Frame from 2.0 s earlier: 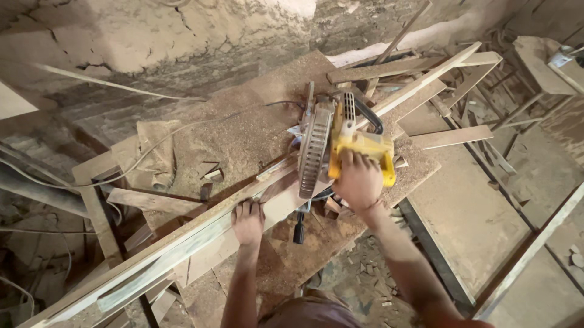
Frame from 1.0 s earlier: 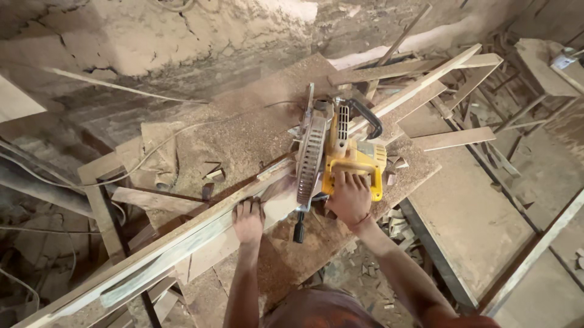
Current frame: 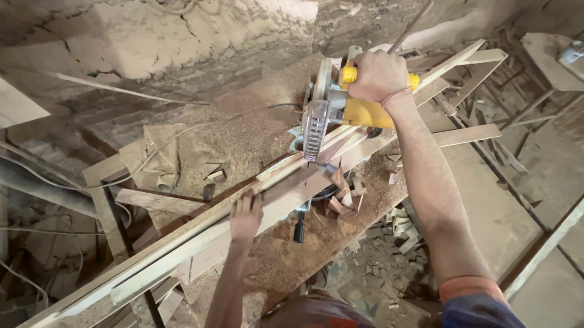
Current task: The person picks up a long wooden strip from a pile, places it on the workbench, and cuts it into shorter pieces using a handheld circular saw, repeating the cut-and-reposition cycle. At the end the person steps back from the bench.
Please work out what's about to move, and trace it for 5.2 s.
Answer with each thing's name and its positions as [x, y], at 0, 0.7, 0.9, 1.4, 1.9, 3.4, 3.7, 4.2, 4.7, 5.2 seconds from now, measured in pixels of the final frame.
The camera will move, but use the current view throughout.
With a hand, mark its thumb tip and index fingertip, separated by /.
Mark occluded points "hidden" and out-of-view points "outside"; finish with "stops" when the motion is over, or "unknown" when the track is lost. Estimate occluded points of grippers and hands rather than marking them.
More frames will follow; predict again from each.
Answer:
yellow miter saw: [351, 105] [350, 111] [343, 118] [341, 146] [338, 150] [348, 110] [347, 111] [341, 120] [338, 139] [339, 149]
long pale wooden strip: [215, 231] [219, 228] [220, 226] [221, 226] [220, 228] [221, 233] [221, 225] [227, 221] stops
left hand: [261, 204]/[258, 193] [249, 213]/[240, 210] [249, 215]/[239, 211] [249, 214]/[240, 212] [248, 214]/[241, 210] [245, 218]/[239, 210] [244, 217]/[239, 210] [250, 213]/[245, 206] stops
right hand: [355, 80]/[360, 71] [349, 91]/[361, 84] [337, 118]/[357, 106] [337, 173]/[340, 157] [335, 185]/[337, 169] [353, 87]/[354, 78] [353, 92]/[356, 84] [340, 115]/[351, 105] [339, 159]/[344, 148] [338, 178]/[339, 163]

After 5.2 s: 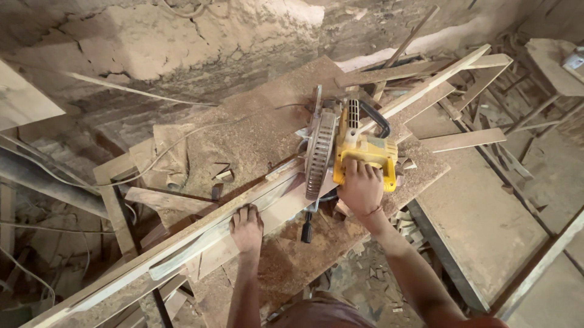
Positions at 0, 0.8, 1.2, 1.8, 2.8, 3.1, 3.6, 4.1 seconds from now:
yellow miter saw: [349, 149] [349, 149] [359, 111] [360, 108] [352, 119] [350, 136] [349, 152] [351, 130]
long pale wooden strip: [235, 221] [234, 222] [246, 227] [238, 227] [244, 212] stops
left hand: [258, 213]/[253, 205] [259, 212]/[253, 205] [280, 217]/[265, 203] [256, 208]/[254, 199] [259, 212]/[251, 206] [259, 212]/[250, 205] [260, 213]/[251, 206] [262, 214]/[255, 204]
right hand: [347, 179]/[349, 163] [349, 174]/[346, 162] [366, 91]/[367, 79] [363, 85]/[368, 76] [351, 117]/[368, 111] [341, 156]/[355, 140] [344, 183]/[348, 171] [353, 137]/[360, 135]

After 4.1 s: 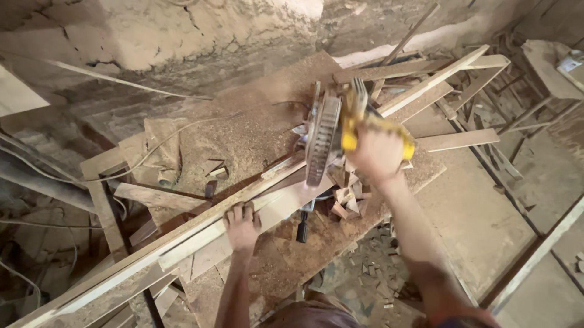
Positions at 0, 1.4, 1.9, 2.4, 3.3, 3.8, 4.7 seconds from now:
yellow miter saw: [350, 130] [362, 104] [360, 112] [349, 136] [345, 150] [349, 127] [360, 108]
long pale wooden strip: [240, 214] [238, 211] [246, 205] [247, 204] [246, 204] [247, 207] [249, 210]
left hand: [257, 212]/[250, 203] [253, 211]/[245, 206] [262, 206]/[254, 202] [261, 207]/[254, 200] [261, 206]/[254, 201] [268, 210]/[257, 202] [251, 223]/[240, 212]
right hand: [353, 137]/[360, 135] [368, 80]/[371, 69] [370, 91]/[374, 82] [350, 152]/[353, 147] [340, 185]/[344, 175] [351, 137]/[357, 125] [366, 84]/[369, 75]

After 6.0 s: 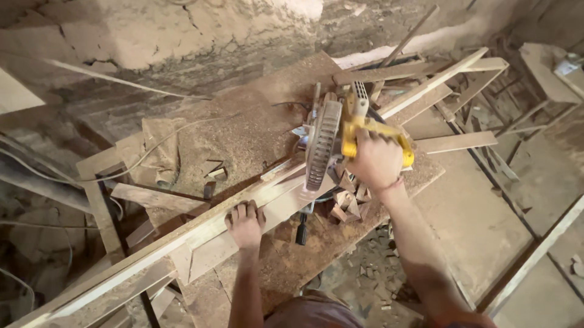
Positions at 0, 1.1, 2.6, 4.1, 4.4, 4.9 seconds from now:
yellow miter saw: [351, 135] [347, 155] [347, 150] [363, 108] [363, 108] [353, 123]
left hand: [260, 207]/[251, 203] [260, 207]/[250, 203] [261, 206]/[252, 202] [243, 216]/[222, 217] [250, 207]/[233, 212] [250, 209]/[231, 210]
right hand: [348, 150]/[358, 136] [340, 186]/[345, 176] [341, 173]/[344, 158] [366, 84]/[375, 76] [365, 86]/[373, 76] [356, 127]/[363, 109]

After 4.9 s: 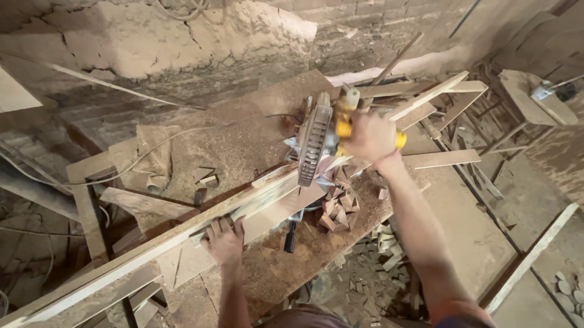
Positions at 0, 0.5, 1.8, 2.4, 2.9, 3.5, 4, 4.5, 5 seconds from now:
yellow miter saw: [341, 133] [338, 155] [340, 133] [348, 124] [348, 127] [340, 136] [338, 156] [337, 161] [335, 162]
long pale wooden strip: [250, 205] [250, 206] [270, 210] [255, 208] [255, 203] stops
left hand: [239, 216]/[221, 217] [240, 216]/[223, 223] [261, 229]/[241, 214] [232, 218]/[220, 212] [235, 222]/[223, 217] [239, 220]/[227, 215] stops
right hand: [344, 137]/[351, 120] [338, 181]/[336, 170] [342, 127]/[358, 120] [358, 104]/[359, 95] [355, 106]/[361, 97] [342, 138]/[355, 119] [329, 182]/[339, 170] [326, 198]/[334, 178] [326, 197]/[330, 175]

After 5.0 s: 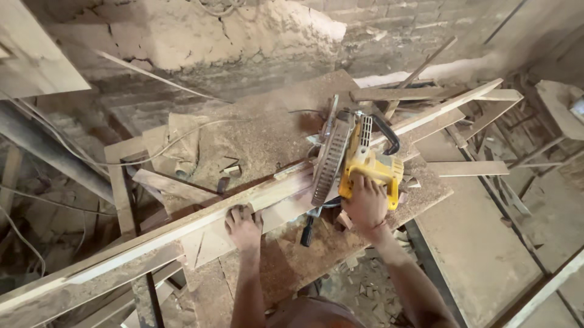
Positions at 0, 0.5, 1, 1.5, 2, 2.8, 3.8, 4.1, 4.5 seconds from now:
yellow miter saw: [359, 160] [374, 123] [376, 119] [374, 121] [377, 120] [369, 128] [363, 149] [361, 157] [357, 160]
long pale wooden strip: [276, 194] [297, 200] [273, 195] [285, 197] [281, 194] [286, 192] stops
left hand: [260, 210]/[248, 204] [279, 230]/[266, 209] [249, 214]/[241, 209] [252, 223]/[248, 212] [260, 211]/[247, 209] [268, 207]/[255, 201] [272, 203]/[256, 203] [271, 203]/[257, 202] [273, 203]/[258, 199]
right hand: [347, 194]/[352, 173] [383, 103]/[391, 95] [388, 99]/[392, 91] [386, 98]/[390, 90] [385, 101]/[389, 93] [377, 121]/[383, 111] [361, 171]/[363, 162] [357, 186]/[359, 173] [353, 192]/[355, 177]

